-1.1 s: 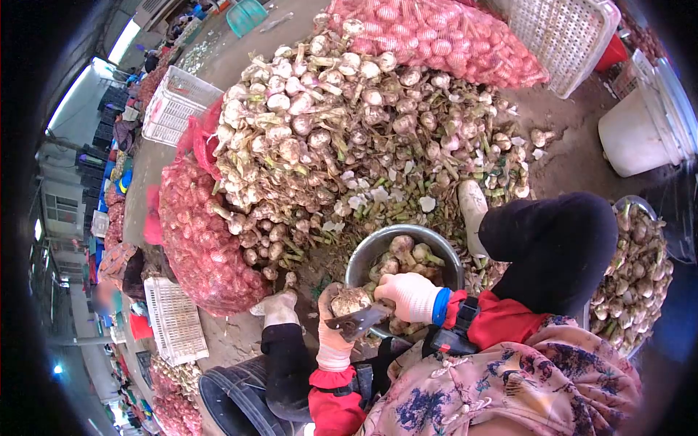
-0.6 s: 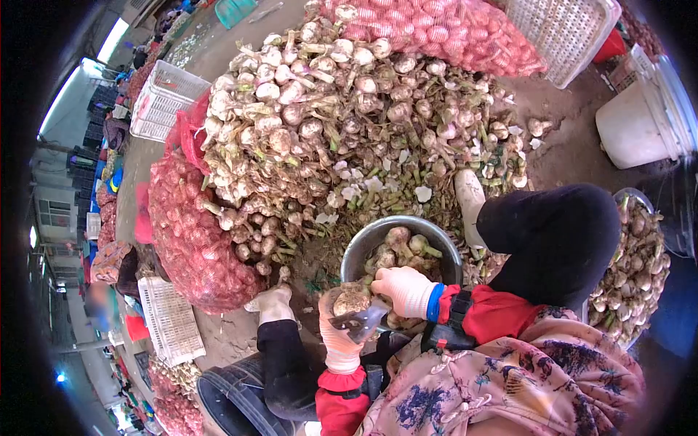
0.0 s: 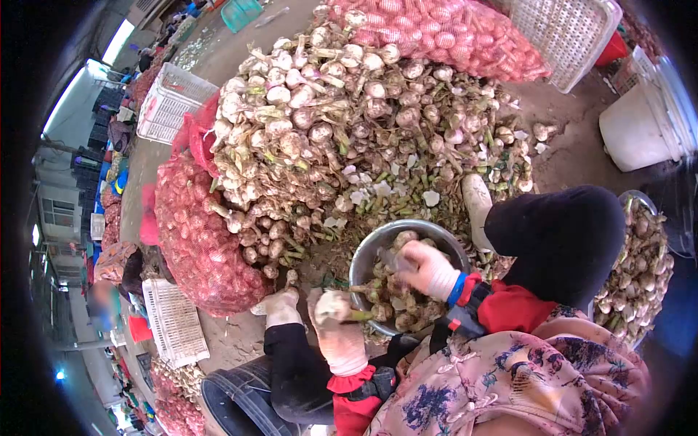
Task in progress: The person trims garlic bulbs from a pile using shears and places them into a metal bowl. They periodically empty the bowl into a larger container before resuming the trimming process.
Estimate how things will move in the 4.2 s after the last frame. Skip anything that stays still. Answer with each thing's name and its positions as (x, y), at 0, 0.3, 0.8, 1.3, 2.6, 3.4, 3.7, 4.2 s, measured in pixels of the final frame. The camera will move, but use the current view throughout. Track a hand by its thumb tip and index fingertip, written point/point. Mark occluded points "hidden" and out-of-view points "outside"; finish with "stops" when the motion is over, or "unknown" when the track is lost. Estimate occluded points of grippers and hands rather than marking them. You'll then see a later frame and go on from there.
metal garlic trimming shears: (395, 262) (371, 301) (413, 240) (386, 245) (376, 291) (390, 247) (384, 236) (378, 251)
large garlic bulb with green stem: (333, 307) (331, 297) (409, 277) hidden hidden hidden hidden hidden
brownish garlic bulb: hidden hidden hidden hidden hidden hidden (299, 229) (321, 243)
left hand: (339, 317)/(325, 292) (313, 316)/(326, 288) (369, 287)/(362, 275) (312, 223)/(293, 220) (355, 302)/(327, 284) (322, 258)/(323, 257) (308, 227)/(288, 235) (334, 257)/(318, 234)
right hand: (403, 271)/(400, 263) (391, 293)/(383, 285) (406, 254)/(407, 241) (396, 257)/(399, 247) (394, 292)/(393, 283) (387, 272)/(387, 262) (375, 268)/(371, 262) (376, 265)/(375, 257)

